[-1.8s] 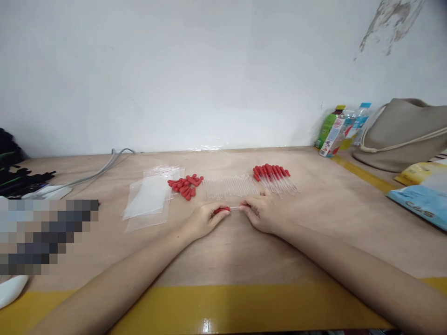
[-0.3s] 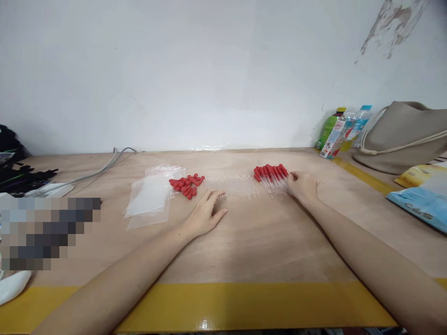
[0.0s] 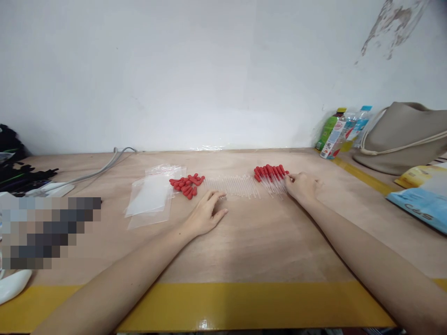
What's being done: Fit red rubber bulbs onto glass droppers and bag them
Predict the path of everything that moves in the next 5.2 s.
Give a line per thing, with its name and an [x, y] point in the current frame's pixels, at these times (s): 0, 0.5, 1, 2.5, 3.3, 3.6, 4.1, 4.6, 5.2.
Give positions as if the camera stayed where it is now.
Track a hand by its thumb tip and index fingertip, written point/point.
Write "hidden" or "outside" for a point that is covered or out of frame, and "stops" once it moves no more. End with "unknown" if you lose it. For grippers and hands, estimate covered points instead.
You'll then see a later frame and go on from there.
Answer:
red rubber bulb: hidden hidden hidden [224, 200] [226, 212] [227, 214] [226, 207] [288, 172] [288, 174]
clear glass dropper tube: hidden hidden [259, 190] [239, 200] [240, 210] [240, 212] [240, 208] hidden hidden
left hand: [225, 210]/[228, 196] [202, 190]/[200, 189] [197, 190]/[192, 191] [224, 203]/[227, 201] [231, 213]/[231, 214] [232, 217]/[233, 218] [230, 210]/[230, 201] [227, 210]/[228, 205] [206, 193]/[204, 191]
right hand: [289, 177]/[287, 178] [257, 190]/[260, 194] [260, 191]/[262, 197] [244, 201]/[245, 203] [242, 208]/[243, 213] [240, 211]/[244, 220] [241, 207]/[240, 212] [284, 172]/[284, 175] [259, 181]/[261, 184]

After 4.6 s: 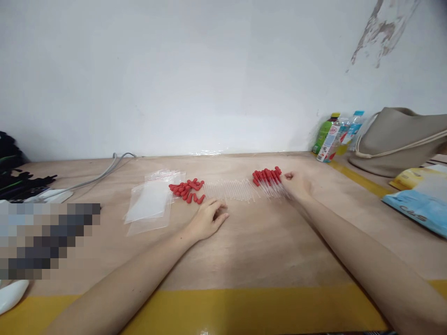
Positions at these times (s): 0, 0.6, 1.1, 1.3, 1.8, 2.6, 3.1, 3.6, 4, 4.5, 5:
red rubber bulb: hidden hidden hidden [215, 200] [223, 206] [227, 215] [226, 218] [238, 193] [284, 176] hidden hidden
clear glass dropper tube: hidden hidden hidden [245, 195] [238, 208] [241, 214] [240, 217] [251, 198] hidden hidden hidden
left hand: [227, 214]/[228, 209] [206, 198]/[204, 195] [205, 195]/[204, 196] [217, 201]/[217, 202] [225, 209]/[227, 208] [232, 218]/[233, 218] [232, 220]/[233, 219] [227, 212]/[227, 201] [227, 214]/[228, 212] [226, 212]/[225, 212] [200, 197]/[199, 197]
right hand: [283, 175]/[283, 178] [258, 184]/[261, 187] [256, 186]/[258, 186] [255, 197]/[251, 197] [248, 212]/[239, 209] [247, 214]/[244, 216] [242, 216]/[244, 222] [254, 198]/[253, 202] [279, 177]/[280, 181] [255, 185]/[258, 191] [251, 188]/[253, 192]

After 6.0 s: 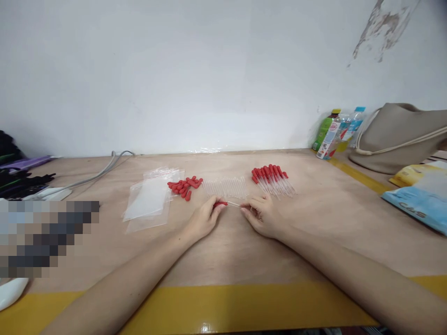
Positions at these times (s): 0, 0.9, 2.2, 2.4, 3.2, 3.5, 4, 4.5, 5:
red rubber bulb: [221, 203] [223, 213] hidden hidden hidden hidden hidden hidden hidden
red rubber bulb: hidden hidden hidden hidden hidden hidden [220, 205] [219, 203] [222, 214]
clear glass dropper tube: hidden hidden hidden hidden [246, 181] [248, 190] [237, 203] [234, 207] [237, 212]
left hand: [223, 206]/[225, 205] [229, 215]/[230, 215] [224, 212]/[226, 212] [225, 212]/[226, 212] [201, 197]/[200, 195] [189, 195]/[192, 193] [221, 208]/[225, 208] [221, 205]/[223, 207] [227, 215]/[229, 216]
right hand: [244, 210]/[241, 210] [241, 211]/[240, 215] [264, 177]/[267, 185] [263, 177]/[267, 185] [249, 182]/[251, 188] [250, 189]/[250, 190] [244, 207]/[242, 208] [239, 212]/[239, 213] [242, 211]/[241, 214]

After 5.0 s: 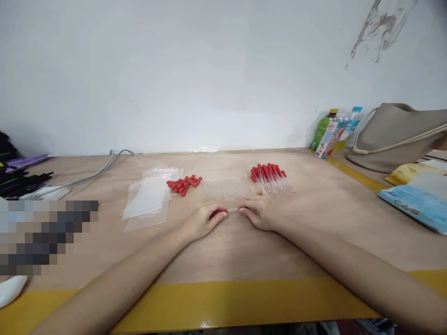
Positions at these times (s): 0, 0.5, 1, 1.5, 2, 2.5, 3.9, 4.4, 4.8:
red rubber bulb: [221, 212] [221, 214] [239, 178] [248, 173] stops
clear glass dropper tube: [236, 210] [236, 212] [252, 186] hidden hidden hidden hidden hidden hidden
red rubber bulb: hidden hidden hidden hidden hidden hidden [219, 202] [220, 209] [221, 212]
clear glass dropper tube: hidden hidden hidden hidden hidden hidden [235, 201] [235, 208] [236, 211]
left hand: [226, 213]/[228, 214] [226, 215]/[228, 216] [222, 209]/[223, 197] [223, 210]/[224, 205] [199, 190]/[199, 187] [194, 186]/[195, 186] [221, 204]/[225, 201] [225, 210]/[228, 210] [227, 214]/[229, 213]
right hand: [241, 209]/[240, 213] [236, 210]/[238, 218] [251, 188]/[255, 196] [252, 179]/[257, 185] [247, 182]/[250, 184] [247, 178]/[252, 181] [243, 206]/[236, 202] [241, 208]/[234, 208] [239, 211]/[235, 213]

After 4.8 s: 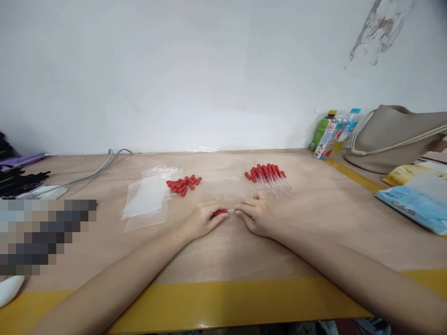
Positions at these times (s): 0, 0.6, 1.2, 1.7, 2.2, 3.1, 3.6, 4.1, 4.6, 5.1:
red rubber bulb: [221, 212] [221, 212] [235, 188] [243, 175] stops
clear glass dropper tube: [235, 211] [235, 211] [242, 196] [247, 187] hidden hidden hidden hidden hidden hidden
clear glass dropper tube: hidden hidden hidden hidden hidden hidden [240, 193] [242, 203] [238, 205] [238, 210]
left hand: [227, 214]/[229, 213] [227, 214]/[230, 210] [224, 211]/[226, 204] [224, 211]/[226, 208] [219, 205]/[219, 204] [194, 186]/[189, 187] [214, 206]/[216, 204] [225, 212]/[226, 206] [225, 205]/[226, 205] [227, 212]/[230, 213]
right hand: [238, 211]/[234, 213] [234, 212]/[236, 217] [254, 177]/[258, 183] [249, 178]/[255, 185] [242, 181]/[244, 183] [244, 186]/[246, 188] [247, 193]/[245, 194] [249, 205]/[244, 203] [243, 208]/[239, 207] [242, 210]/[236, 210]

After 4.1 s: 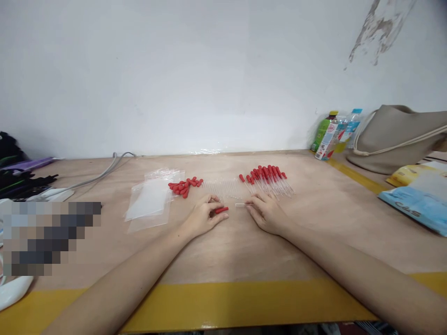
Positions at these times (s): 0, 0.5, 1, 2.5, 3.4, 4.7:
red rubber bulb: [221, 210] [224, 205] [226, 212] [219, 207] [226, 198] [243, 177]
clear glass dropper tube: [243, 205] [239, 206] [239, 211] [234, 207] [241, 197] hidden
left hand: [226, 214]/[227, 208] [226, 206]/[227, 207] [228, 213]/[231, 214] [225, 209]/[226, 206] [223, 207]/[220, 192] [199, 189]/[200, 184]
right hand: [250, 206]/[245, 205] [244, 210]/[240, 209] [243, 212]/[237, 211] [233, 208]/[231, 207] [245, 196]/[246, 201] [241, 185]/[244, 188]

